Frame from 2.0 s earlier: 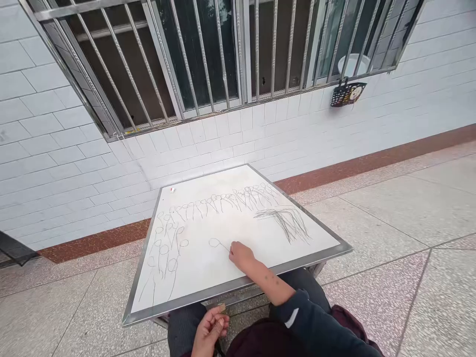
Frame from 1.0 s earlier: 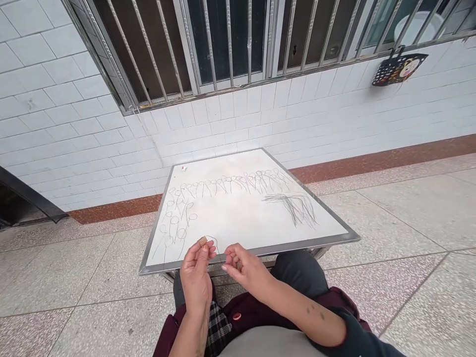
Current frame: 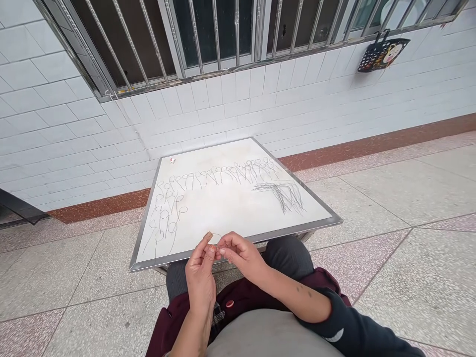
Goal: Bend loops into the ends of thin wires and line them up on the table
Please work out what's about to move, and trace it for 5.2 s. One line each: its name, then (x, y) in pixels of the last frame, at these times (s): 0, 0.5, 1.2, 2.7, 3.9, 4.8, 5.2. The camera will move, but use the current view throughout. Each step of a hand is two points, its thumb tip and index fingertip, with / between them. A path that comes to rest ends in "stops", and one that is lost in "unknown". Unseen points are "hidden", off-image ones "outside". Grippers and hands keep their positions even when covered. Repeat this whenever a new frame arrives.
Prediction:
thin metal wire: (217, 240) (226, 240) (238, 243) (244, 242) (244, 246) stops
left hand: (213, 247)/(209, 236) (215, 250)/(213, 237) (229, 258)/(234, 253) (232, 261)/(234, 238) (236, 268)/(238, 241) (242, 256)/(240, 232) (244, 249)/(244, 230)
right hand: (221, 249)/(220, 249) (229, 238)/(223, 233) (244, 236)/(233, 235) (251, 237)/(246, 240) (251, 244)/(244, 247) (248, 248)/(242, 250) (246, 249)/(240, 252)

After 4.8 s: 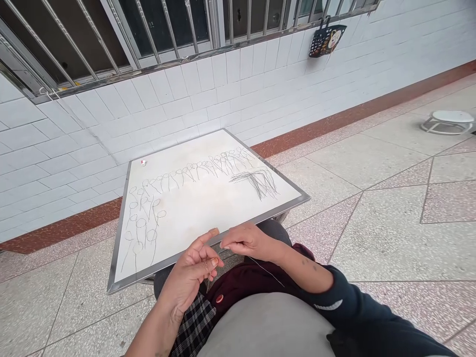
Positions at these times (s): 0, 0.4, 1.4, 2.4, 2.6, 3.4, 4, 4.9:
thin metal wire: (222, 249) (222, 250) (214, 241) (209, 241) (207, 241) (205, 237) (207, 231) (234, 198)
left hand: (220, 257)/(218, 232) (221, 250)/(221, 228) (210, 238)/(200, 216) (205, 235)/(196, 216) (203, 235)/(195, 216) (194, 229)/(186, 212) (176, 225)/(166, 209) (189, 223)/(183, 210)
right hand: (227, 247)/(221, 250) (225, 248)/(220, 252) (219, 243)/(217, 240) (217, 248)/(212, 244) (216, 249)/(212, 244) (221, 244)/(212, 244) (239, 235)/(233, 238) (245, 216)/(243, 217)

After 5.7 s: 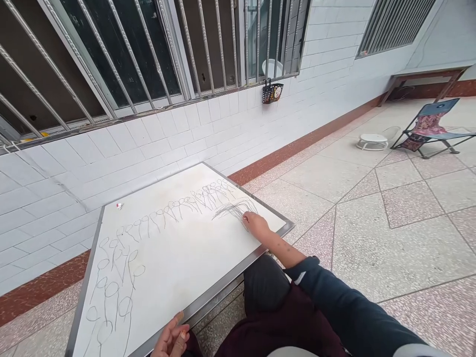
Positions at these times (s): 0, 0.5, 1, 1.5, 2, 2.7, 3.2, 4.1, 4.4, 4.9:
thin metal wire: (134, 277) (134, 277) (134, 277) (134, 277) (139, 284) (142, 273) (177, 300) (214, 329) (222, 321) (237, 331)
right hand: (244, 221)/(243, 219) (216, 264)/(212, 264) (215, 268)/(213, 267) (215, 269)/(213, 268) (214, 269)/(212, 268) (210, 268)/(207, 267) (178, 267)/(176, 267) (204, 298)/(196, 299) (213, 296)/(201, 299) (237, 306)/(225, 315)

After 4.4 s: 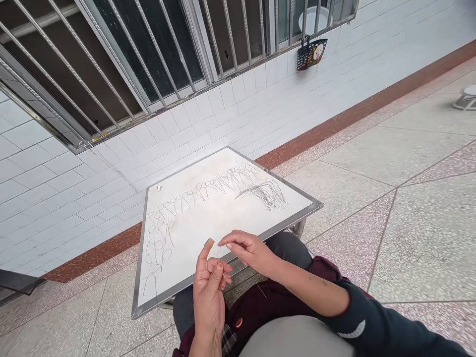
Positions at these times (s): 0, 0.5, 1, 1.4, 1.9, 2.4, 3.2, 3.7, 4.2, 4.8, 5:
thin metal wire: (230, 253) (239, 259) (238, 257) (234, 250) (236, 266) (239, 275) (241, 275) (238, 274) (236, 270) (231, 271) (231, 270)
left hand: (218, 261)/(210, 242) (229, 271)/(224, 247) (221, 279)/(214, 251) (217, 276)/(210, 250) (226, 277)/(222, 252) (235, 286)/(229, 257) (238, 292)/(231, 265) (236, 275)/(228, 254) (231, 276)/(223, 253) (227, 275)/(220, 249) (228, 276)/(219, 249)
right hand: (228, 245)/(219, 247) (246, 253)/(238, 259) (246, 248)/(237, 255) (241, 246)/(233, 250) (239, 261)/(233, 264) (246, 267)/(237, 275) (247, 268)/(241, 276) (244, 270)/(238, 275) (242, 266)/(234, 270) (237, 270)/(232, 274) (235, 270)/(232, 273)

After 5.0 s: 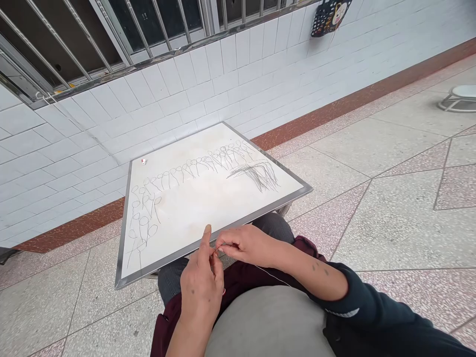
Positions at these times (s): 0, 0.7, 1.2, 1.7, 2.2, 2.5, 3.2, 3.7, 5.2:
thin metal wire: (219, 249) (216, 248) (213, 244) (211, 244) (208, 244) (208, 243) (213, 243) (214, 244) (211, 269)
left hand: (215, 255)/(208, 229) (211, 252)/(203, 230) (207, 252)/(200, 231) (207, 248)/(200, 228) (204, 248)/(198, 227) (204, 247)/(199, 227) (208, 249)/(207, 226) (210, 249)/(209, 227) (210, 237)/(203, 220)
right hand: (223, 249)/(220, 252) (222, 250)/(215, 251) (221, 247)/(215, 243) (216, 251)/(214, 244) (216, 245)/(209, 246) (216, 245)/(208, 245) (217, 238)/(212, 243) (217, 237)/(215, 242) (222, 244)/(211, 247)

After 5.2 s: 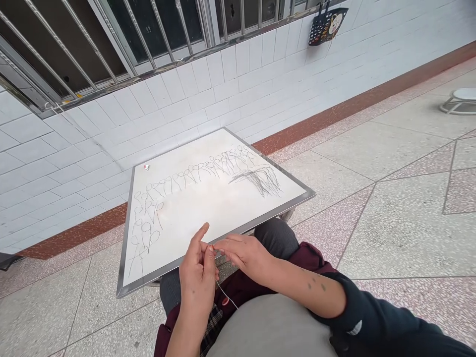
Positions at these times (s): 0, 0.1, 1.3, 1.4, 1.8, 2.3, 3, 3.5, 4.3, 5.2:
thin metal wire: (215, 277) (215, 276) (206, 281) (206, 282) (205, 281) (193, 276) (180, 273) (196, 245) (221, 248) (218, 249)
left hand: (214, 244)/(206, 226) (214, 244)/(207, 226) (207, 257)/(200, 237) (207, 258)/(199, 238) (206, 262)/(199, 241) (197, 262)/(189, 242) (182, 259)/(173, 239) (199, 245)/(191, 229) (219, 252)/(215, 235) (212, 253)/(206, 236)
right hand: (226, 250)/(214, 254) (227, 250)/(215, 254) (228, 253)/(218, 255) (230, 252)/(219, 255) (229, 256)/(218, 260) (231, 255)/(221, 256) (225, 259)/(219, 257) (234, 240)/(231, 242) (230, 232)/(227, 234) (236, 234)/(237, 238)

